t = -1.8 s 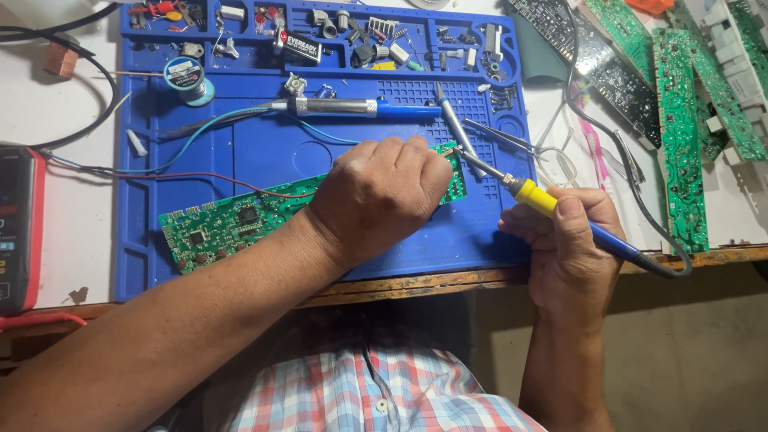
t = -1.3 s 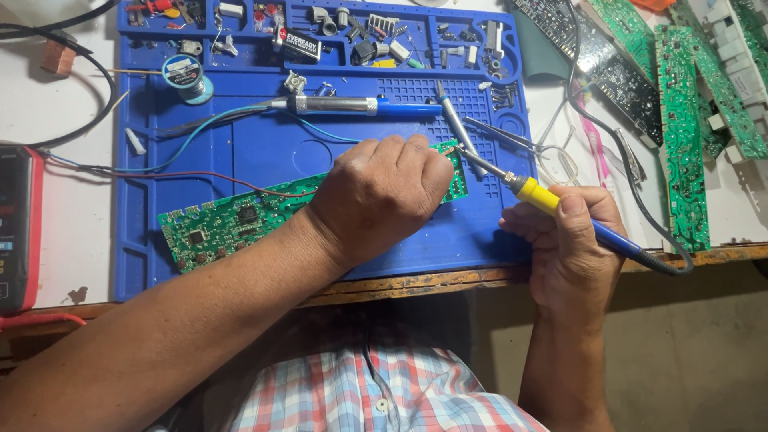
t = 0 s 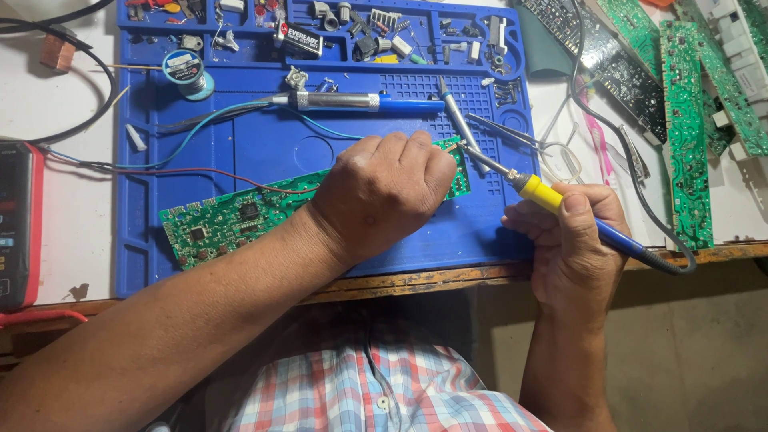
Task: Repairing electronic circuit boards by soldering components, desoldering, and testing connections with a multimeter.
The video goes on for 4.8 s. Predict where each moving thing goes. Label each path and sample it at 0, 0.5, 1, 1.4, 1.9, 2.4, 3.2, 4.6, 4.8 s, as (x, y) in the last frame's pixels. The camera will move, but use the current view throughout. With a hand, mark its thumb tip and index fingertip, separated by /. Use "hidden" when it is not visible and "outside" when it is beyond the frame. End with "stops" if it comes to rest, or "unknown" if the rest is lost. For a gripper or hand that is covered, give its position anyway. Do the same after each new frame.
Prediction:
right hand: (572, 195)/(558, 194) (572, 197)/(558, 195) (579, 198)/(563, 195) (577, 199)/(562, 196) (584, 204)/(566, 199) (586, 205)/(568, 197) (580, 208)/(564, 199) (575, 201)/(559, 200) (573, 200)/(557, 199)

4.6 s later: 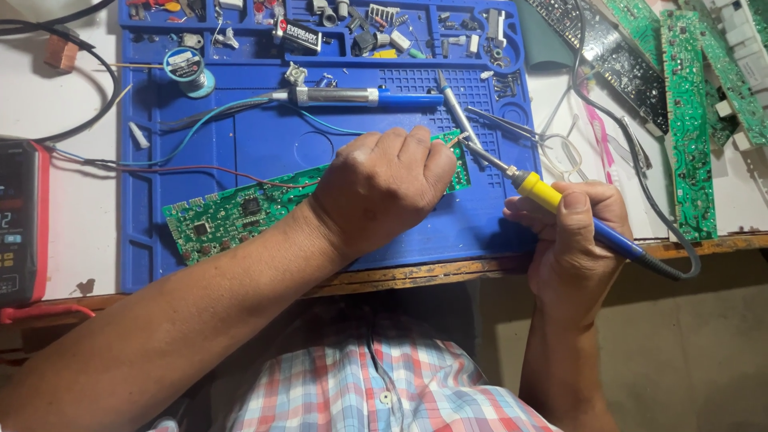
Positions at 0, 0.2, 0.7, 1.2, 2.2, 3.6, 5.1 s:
yellow and blue soldering iron: (551, 198) (550, 198) (553, 199) (563, 205) (549, 205) (547, 213) (590, 208)
green desoldering wick spool: (454, 142) (452, 141) (454, 143) hidden hidden hidden (111, 106)
left hand: (427, 135)/(419, 178) (424, 134)/(418, 178) (427, 136)/(420, 177) (425, 138)/(427, 171) (426, 138)/(421, 178) (423, 122)/(420, 143) (87, 22)/(58, 17)
right hand: (576, 191)/(561, 191) (574, 191)/(559, 191) (579, 193)/(564, 190) (592, 201)/(573, 195) (574, 204)/(559, 198) (572, 219)/(555, 202) (616, 204)/(593, 193)

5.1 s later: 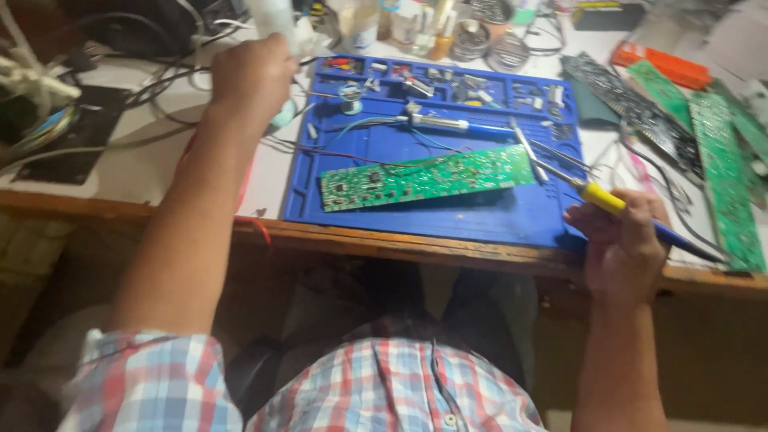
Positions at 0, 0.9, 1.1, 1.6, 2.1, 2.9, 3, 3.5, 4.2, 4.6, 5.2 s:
yellow and blue soldering iron: (612, 204) (618, 201) (620, 201) (597, 201) (614, 207) (602, 205) (588, 209) (587, 213) (596, 210) (595, 215) (592, 222)
long green circuit board with wires: (428, 178) (417, 164) (412, 154) stops
long green circuit board with white connectors: (726, 180) (726, 180) (726, 180) (726, 180) (714, 213) (741, 198) (704, 195) (428, 231) (385, 218) (385, 224) (383, 228)
left hand: (292, 64)/(277, 61) (389, 196)/(391, 140) (376, 181)/(379, 129) (579, 166)/(598, 126) (721, 179)/(744, 193) outside/(735, 184) outside/(691, 197) (530, 156)/(518, 234) (459, 242)/(439, 184) (458, 244)/(451, 183) (456, 245)/(459, 188)
right hand: (631, 198)/(614, 194) (638, 196)/(617, 190) (625, 207)/(615, 193) (617, 198)/(595, 196) (628, 208)/(602, 203) (606, 205)/(601, 206) (598, 209)/(587, 209) (601, 206)/(585, 205) (611, 204)/(596, 201) (609, 208)/(596, 205) (606, 214)/(592, 213)

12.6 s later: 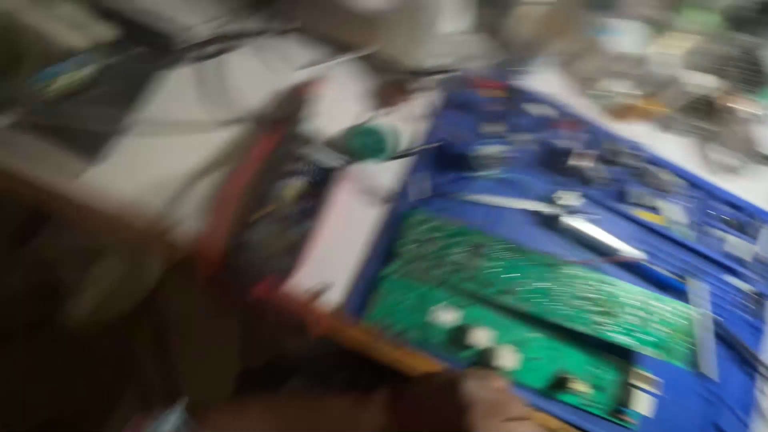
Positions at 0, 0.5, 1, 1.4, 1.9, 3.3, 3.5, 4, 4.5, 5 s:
red multimeter probe: hidden (207, 133) (181, 156) outside outside outside outside outside (568, 405) (571, 394)
black multimeter probe: hidden (204, 162) (148, 139) (333, 331) outside outside stops

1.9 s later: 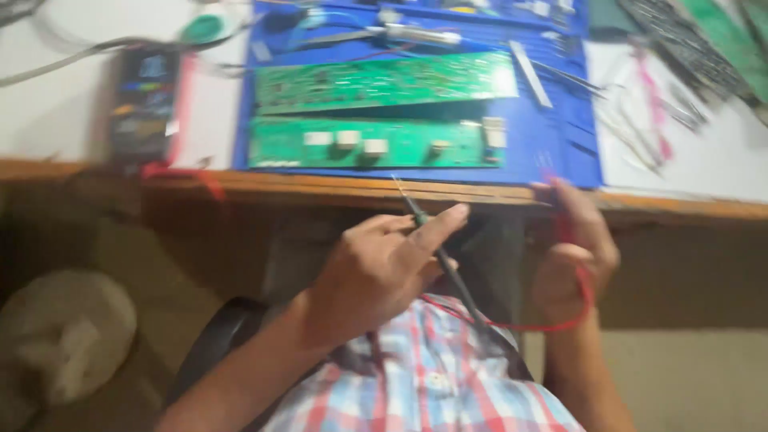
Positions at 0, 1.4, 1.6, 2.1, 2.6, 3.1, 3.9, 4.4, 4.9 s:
red multimeter probe: (562, 216) (529, 218) (525, 217) (524, 219) (520, 195) (528, 192) stops
black multimeter probe: (433, 241) (477, 238) (478, 238) (475, 238) (481, 243) (484, 242) stops
left hand: (447, 257)/(456, 213) (482, 202)/(497, 192) (482, 200)/(497, 188) (477, 202)/(489, 190) (482, 181)/(476, 196) (487, 176)/(479, 195) (487, 179)/(481, 198) (489, 178)/(482, 197) (483, 179)/(479, 201)
right hand: (581, 248)/(557, 184) (513, 208)/(524, 188) (510, 209)/(519, 190) (512, 210)/(518, 194) (525, 207)/(524, 190) (531, 203)/(534, 189) stops

